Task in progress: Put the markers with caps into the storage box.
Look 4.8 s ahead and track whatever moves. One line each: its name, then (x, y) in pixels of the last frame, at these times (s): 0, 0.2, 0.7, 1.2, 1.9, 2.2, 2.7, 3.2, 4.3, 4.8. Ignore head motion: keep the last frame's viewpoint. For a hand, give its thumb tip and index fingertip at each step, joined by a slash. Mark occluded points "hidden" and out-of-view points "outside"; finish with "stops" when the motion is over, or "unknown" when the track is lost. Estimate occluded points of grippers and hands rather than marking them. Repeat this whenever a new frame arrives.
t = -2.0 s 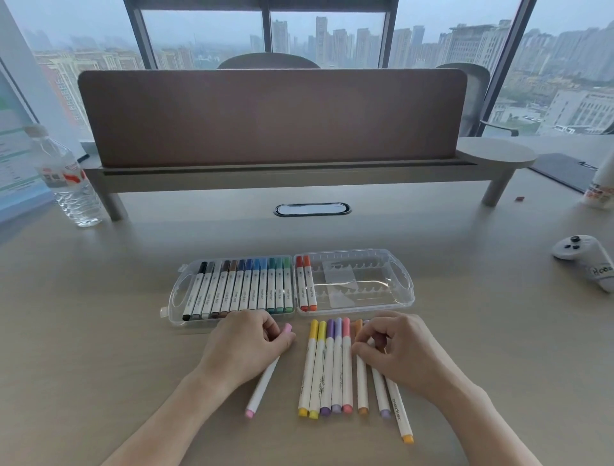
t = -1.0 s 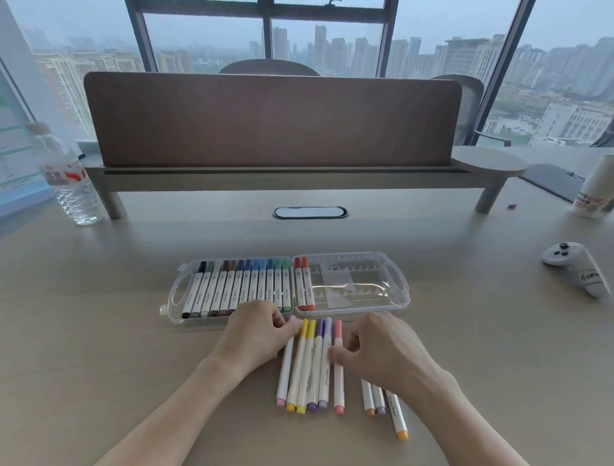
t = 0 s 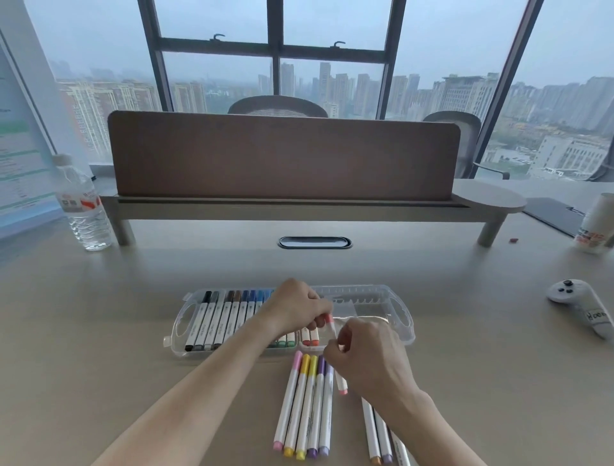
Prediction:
pink-capped marker: (288, 402) (288, 402) (288, 402) (288, 402) (288, 402) (288, 402) (283, 406) (290, 378) (324, 311) (327, 315)
coral-capped marker: (336, 353) (326, 325) (321, 311) (320, 313) stops
left hand: (330, 306)/(326, 323) (319, 294)/(317, 309) (318, 282)/(317, 283) (317, 286)/(313, 285) (304, 295)/(300, 294) (302, 351)/(281, 363) (298, 359)/(291, 365) (303, 330)/(292, 344) (323, 277)/(320, 287) (325, 288)/(318, 288)
right hand: (334, 340)/(342, 350) (329, 334)/(330, 330) (325, 320)/(320, 320) (319, 323)/(318, 312) (331, 321)/(326, 321) (340, 343)/(336, 343) (344, 352)/(337, 355) (343, 353)/(336, 357) (319, 322)/(329, 313) (319, 330)/(331, 323)

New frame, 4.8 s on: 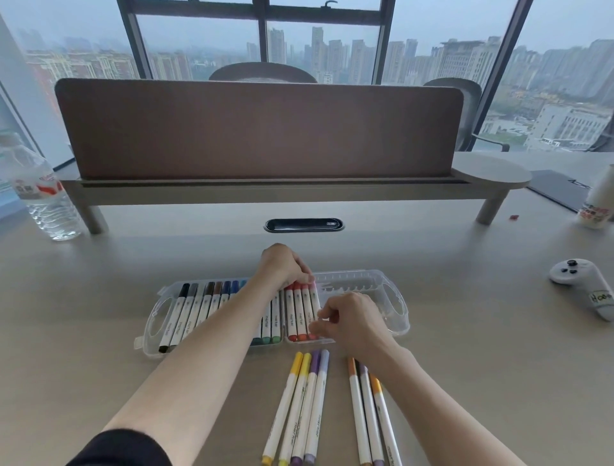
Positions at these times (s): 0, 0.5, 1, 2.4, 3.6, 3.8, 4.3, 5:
dark purple-capped marker: (306, 408) (306, 408) (306, 408) (304, 410) (306, 387) (313, 374) (334, 331) (328, 300)
lemon yellow-capped marker: (296, 409) (296, 409) (296, 409) (288, 419) (275, 414) stops
golden yellow-capped marker: (283, 408) (283, 408) (283, 408) (276, 439) (275, 385) stops
left hand: (314, 275)/(307, 276) (287, 272)/(291, 268) (286, 332)/(292, 327) (333, 374)/(323, 348) (333, 341)/(309, 359) (324, 332)/(321, 329) (319, 294)/(323, 293) (317, 265)/(321, 265)
right hand: (306, 323)/(319, 315) (341, 323)/(339, 322) (366, 343)/(365, 343) (375, 353)/(376, 361) (371, 356)/(374, 362) (370, 355)/(372, 361) (359, 353)/(352, 359) (329, 320)/(331, 303)

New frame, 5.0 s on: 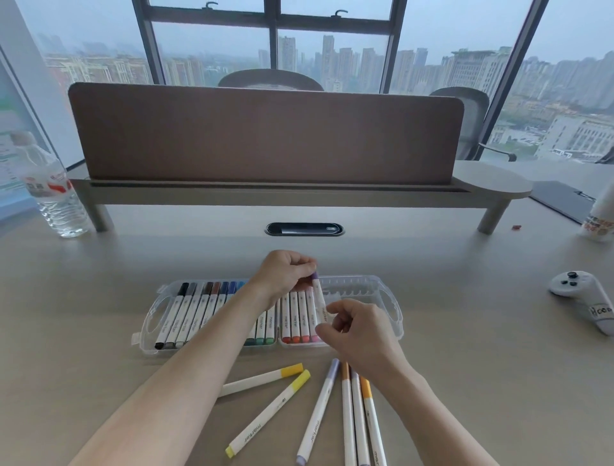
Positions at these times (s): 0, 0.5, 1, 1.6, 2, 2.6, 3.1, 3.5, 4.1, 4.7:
lilac-capped marker: (359, 418) (359, 418) (359, 418) (359, 418) (358, 413) (357, 409) (343, 354) (328, 306) (328, 309) (329, 312)
left hand: (313, 268)/(317, 268) (318, 277)/(313, 277) (304, 272)/(305, 270) (340, 355)/(325, 354) (340, 364)/(316, 370) (327, 345)/(304, 362) (334, 302)/(334, 322) (326, 262)/(322, 279) (323, 275)/(318, 279) (325, 359)/(306, 352)
right hand: (322, 323)/(325, 306) (315, 322)/(318, 321) (339, 322)/(332, 320) (375, 362)/(375, 370) (359, 406)/(375, 411) (359, 401)/(387, 417) (340, 357)/(357, 374) (325, 315)/(327, 294) (335, 319)/(330, 312) (364, 348)/(358, 349)

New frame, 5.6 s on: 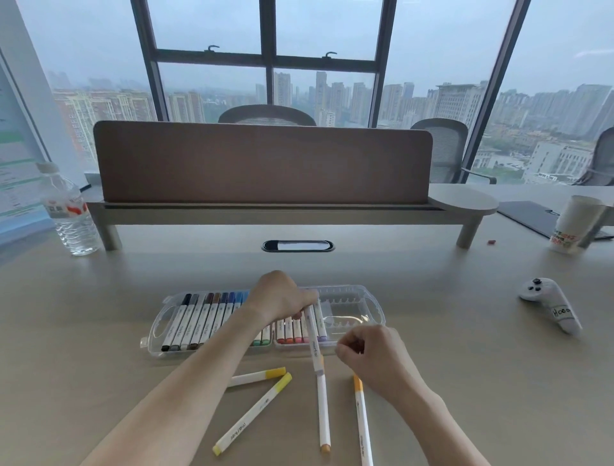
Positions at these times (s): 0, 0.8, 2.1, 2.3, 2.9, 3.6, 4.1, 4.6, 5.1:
pale lavender-capped marker: (314, 338) (329, 307) (327, 313) stops
tan-capped marker: (322, 404) (322, 404) (322, 404) (322, 404) (322, 404) (322, 404) (324, 403) (335, 383) (340, 342)
orange-capped marker: (363, 426) (363, 426) (363, 426) (363, 426) (364, 420) (359, 416) (353, 406) stops
lemon yellow-capped marker: (252, 414) (252, 414) (252, 414) (252, 414) (297, 361) (285, 394) (294, 400) stops
golden yellow-capped marker: (249, 379) (249, 379) (249, 379) (249, 379) (289, 360) (283, 373) (285, 405) (279, 405) (279, 405)
left hand: (312, 293)/(302, 313) (327, 281)/(323, 280) (287, 316)/(289, 314) (282, 353)/(276, 347) (298, 359)/(295, 339) (308, 362)/(293, 356) (297, 357)/(289, 346) (289, 343)/(288, 342) (331, 303)/(331, 309)
right hand: (341, 346)/(342, 356) (326, 317)/(330, 303) (336, 336)/(332, 333) (336, 343)/(332, 340) (354, 385)/(374, 397) (344, 392)/(357, 393) (316, 400)/(337, 399) (333, 380)/(350, 395) (340, 343)/(348, 351)

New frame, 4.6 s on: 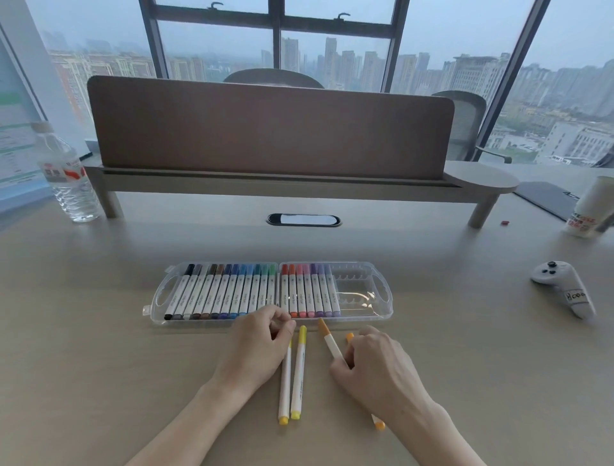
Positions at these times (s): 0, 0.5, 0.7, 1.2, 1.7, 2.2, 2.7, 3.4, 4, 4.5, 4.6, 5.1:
tan-capped marker: (339, 357) (345, 319) (342, 303) (344, 287) (338, 290) stops
orange-capped marker: (365, 382) (365, 382) (365, 382) (365, 382) (365, 382) (365, 382) (365, 382) (359, 380) (358, 355) (351, 293) (351, 287) (349, 284)
left hand: (294, 317)/(292, 316) (339, 278)/(337, 284) (333, 267)/(333, 267) (339, 249)/(339, 249) (338, 256)/(337, 257) (338, 264)/(335, 261) (335, 267)/(335, 259) (318, 316)/(314, 316) (350, 307)/(343, 319) (347, 256)/(341, 265) (346, 251)/(340, 260) (345, 260)/(340, 260)
right hand: (338, 355)/(354, 371) (347, 319)/(354, 327) (345, 317)/(347, 310) (345, 299)/(345, 289) (337, 295)/(339, 300) (342, 296)/(341, 303) (342, 296)/(341, 303) (346, 390)/(371, 375) (359, 357)/(370, 369) (352, 316)/(351, 306) (351, 304)/(350, 299) (346, 299)/(346, 305)

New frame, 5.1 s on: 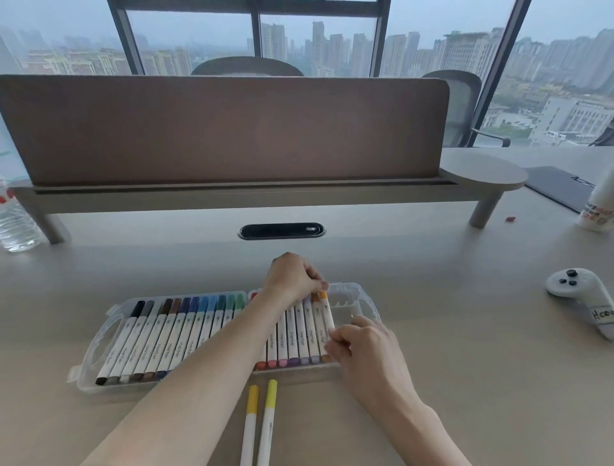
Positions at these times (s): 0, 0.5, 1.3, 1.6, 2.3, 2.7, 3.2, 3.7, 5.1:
lemon yellow-capped marker: (267, 429) (267, 429) (279, 434) (302, 430) (337, 364) (340, 318) (337, 321) (337, 327) hidden
golden yellow-capped marker: (248, 432) (248, 432) (248, 432) (248, 432) (248, 432) (248, 432) (248, 432) (248, 432) (335, 327)
left hand: (328, 283)/(321, 283) (310, 285)/(309, 285) (244, 370)/(237, 374) (273, 374)/(265, 378) (329, 314)/(326, 333) (334, 276)/(331, 280) (336, 287)/(325, 283) (306, 287)/(305, 284) (323, 297)/(326, 296)
right hand: (328, 338)/(327, 346) (332, 342)/(328, 337) outside (301, 461)/outside (335, 398)/(337, 382) (340, 333)/(340, 325) (332, 329)/(336, 332) (339, 336)/(336, 332) (342, 385)/(343, 364)

